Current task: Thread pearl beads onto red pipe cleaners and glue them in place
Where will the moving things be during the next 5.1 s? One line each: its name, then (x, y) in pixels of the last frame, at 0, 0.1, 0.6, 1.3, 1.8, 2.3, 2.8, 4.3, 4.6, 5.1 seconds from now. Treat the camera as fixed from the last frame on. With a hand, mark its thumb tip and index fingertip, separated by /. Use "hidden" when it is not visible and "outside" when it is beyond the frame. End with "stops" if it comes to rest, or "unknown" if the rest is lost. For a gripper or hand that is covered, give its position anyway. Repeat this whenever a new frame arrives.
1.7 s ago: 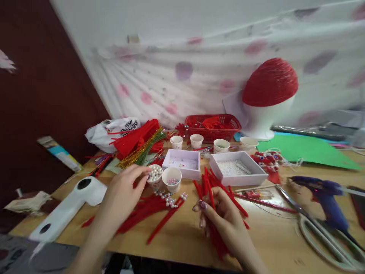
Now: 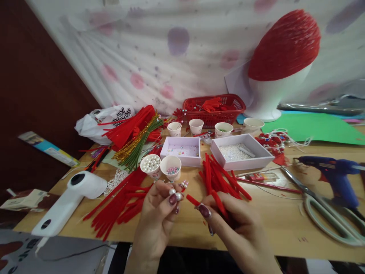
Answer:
red pipe cleaner: (212, 209) (211, 212) (209, 209) (209, 209) (196, 217) (197, 223) (196, 224) (193, 215) (202, 220) (207, 217)
white pearl bead: (179, 196) (182, 198) (183, 196) (191, 200) (186, 215) (187, 222) (187, 220) (185, 206) (194, 214) (198, 211)
white pearl bead: (172, 193) (175, 193) (179, 191) (184, 196) (185, 197) (186, 200) (192, 206) (194, 199) (204, 203) (206, 201)
left hand: (177, 194)/(169, 193) (181, 198)/(173, 191) (180, 192)/(178, 187) (188, 196)/(181, 198) (187, 197)/(184, 193) (186, 200)/(185, 198) (193, 206)/(192, 203) (168, 179)/(178, 177) (168, 170)/(171, 174) (169, 172)/(170, 174)
right hand: (201, 204)/(205, 225) (200, 207)/(210, 230) (200, 204)/(206, 223) (198, 205)/(205, 223) (198, 213)/(200, 237) (197, 216)/(203, 239) (197, 214)/(203, 235) (196, 205)/(195, 226) (207, 207)/(200, 226) (211, 206)/(202, 224)

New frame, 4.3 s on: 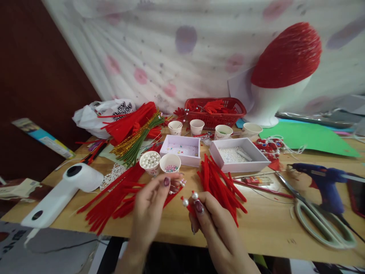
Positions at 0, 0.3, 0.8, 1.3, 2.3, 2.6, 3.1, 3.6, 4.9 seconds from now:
red pipe cleaner: (193, 212) (202, 217) (206, 214) (204, 214) (210, 199) (209, 205) (208, 208) (204, 211) (201, 208)
white pearl bead: (185, 202) (194, 210) (198, 208) (196, 209) (194, 190) (188, 196) (188, 199) (184, 206) (183, 202)
white pearl bead: (194, 196) (204, 201) (206, 199) (204, 199) (207, 187) (206, 192) (206, 194) (201, 198) (196, 194)
small pink bead: hidden hidden hidden hidden hidden hidden (185, 193) (182, 200) hidden
left hand: (170, 175)/(178, 174) (167, 167)/(171, 172) (168, 169)/(169, 171) (167, 171)/(171, 174) (185, 177)/(175, 168) (185, 186)/(178, 179) (182, 198)/(173, 185) (184, 206)/(184, 197) (185, 203)/(186, 196)
right hand: (197, 202)/(194, 222) (208, 204)/(199, 222) (211, 204)/(201, 221) (209, 206)/(200, 223) (202, 198)/(198, 205) (195, 201)/(200, 220) (196, 203)/(195, 213) (194, 208)/(191, 222) (192, 207)/(183, 216)

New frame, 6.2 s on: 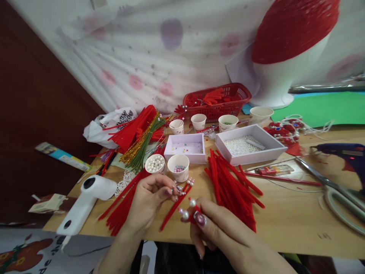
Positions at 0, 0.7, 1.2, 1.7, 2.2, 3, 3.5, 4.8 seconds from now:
red pipe cleaner: (194, 217) (192, 227) (190, 227) (190, 229) (188, 217) (195, 215) hidden (209, 219)
white pearl bead: (185, 215) (183, 225) (182, 224) (182, 226) (181, 214) hidden hidden hidden
white pearl bead: (193, 203) (187, 207) (185, 207) (184, 207) (189, 202) hidden hidden hidden
small pink bead: (181, 212) (177, 221) (176, 220) (176, 223) (176, 211) hidden hidden hidden
left hand: (174, 191)/(171, 192) (176, 196)/(179, 199) (178, 197)/(182, 204) (178, 200)/(179, 206) (184, 191)/(188, 200) (191, 195)/(200, 194) (193, 200)/(203, 203) (206, 206)/(215, 205)
right hand: (193, 213)/(187, 233) (188, 214)/(192, 245) (188, 217)/(190, 245) (186, 215)/(194, 246) (190, 209)/(190, 231) (197, 216)/(182, 197) (198, 223)/(180, 197) (202, 198)/(199, 200)

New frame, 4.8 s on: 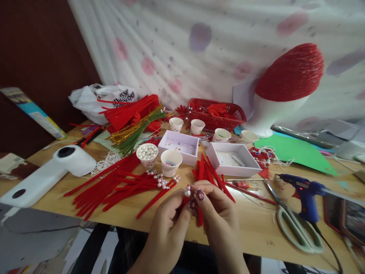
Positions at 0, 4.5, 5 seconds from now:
red pipe cleaner: (197, 212) (168, 204) (169, 202)
left hand: (196, 200)/(202, 202) (176, 207)/(191, 197) (175, 204)/(190, 194)

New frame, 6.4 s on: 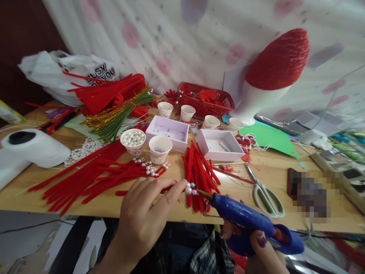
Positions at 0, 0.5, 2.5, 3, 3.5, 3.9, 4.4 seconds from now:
red pipe cleaner: (163, 191) (163, 190) (165, 196) (164, 197) (169, 199) (165, 186) (179, 175)
white pearl bead: (189, 190) (187, 186) (182, 189) (181, 189) (183, 189) (178, 176) (192, 167)
white pearl bead: (188, 186) hidden (186, 193) (185, 193) (189, 195) (184, 183) (197, 175)
small pink bead: (194, 192) (192, 187) hidden hidden (186, 187) (179, 173) (193, 164)
small blue bead: (193, 185) hidden (192, 193) (190, 194) (194, 195) (187, 181) (200, 173)
blue hot glue gun: hidden hidden (247, 222) (244, 220) (246, 214) (288, 174) (285, 170)
left hand: (172, 191)/(186, 183) (169, 190)/(184, 184) (167, 192)/(183, 188) (167, 192)/(181, 189) (172, 192)/(184, 191) (176, 185)/(176, 177) (192, 174)/(189, 172)

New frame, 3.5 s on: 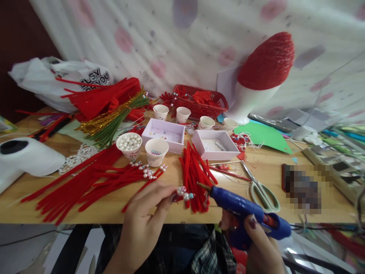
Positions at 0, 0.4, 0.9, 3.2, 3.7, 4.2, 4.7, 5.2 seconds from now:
red pipe cleaner: (167, 201) (162, 189) (176, 177) (206, 191) (207, 192) (204, 191) (205, 185) (205, 188)
white pearl bead: (180, 190) (175, 178) (189, 169) (217, 179) (218, 181) (215, 180) (214, 173) (214, 174)
white pearl bead: (186, 196) (182, 185) (194, 176) (218, 195) (217, 196) (213, 196) (213, 189) (214, 192)
small pink bead: (183, 189) (176, 174) (190, 165) (221, 175) (223, 177) (220, 177) (218, 172) (219, 173)
small blue bead: (191, 196) (185, 182) (197, 174) (224, 196) (224, 197) (219, 198) (219, 189) (220, 193)
blue hot glue gun: (242, 212) (281, 170) (278, 167) stops
left hand: (170, 194)/(181, 193) (173, 187)/(174, 179) (188, 176)/(187, 173) (215, 181)/(213, 189) (215, 180)/(213, 190) (213, 177)/(208, 187) (217, 173)/(213, 183) (218, 174)/(213, 187)
right hand: (245, 211)/(227, 225) (271, 162)/(268, 173) (238, 151)/(234, 152) (227, 169)/(221, 169) (228, 174)/(222, 172) (225, 175)/(220, 172) (220, 172)/(219, 170) (222, 170)/(222, 171)

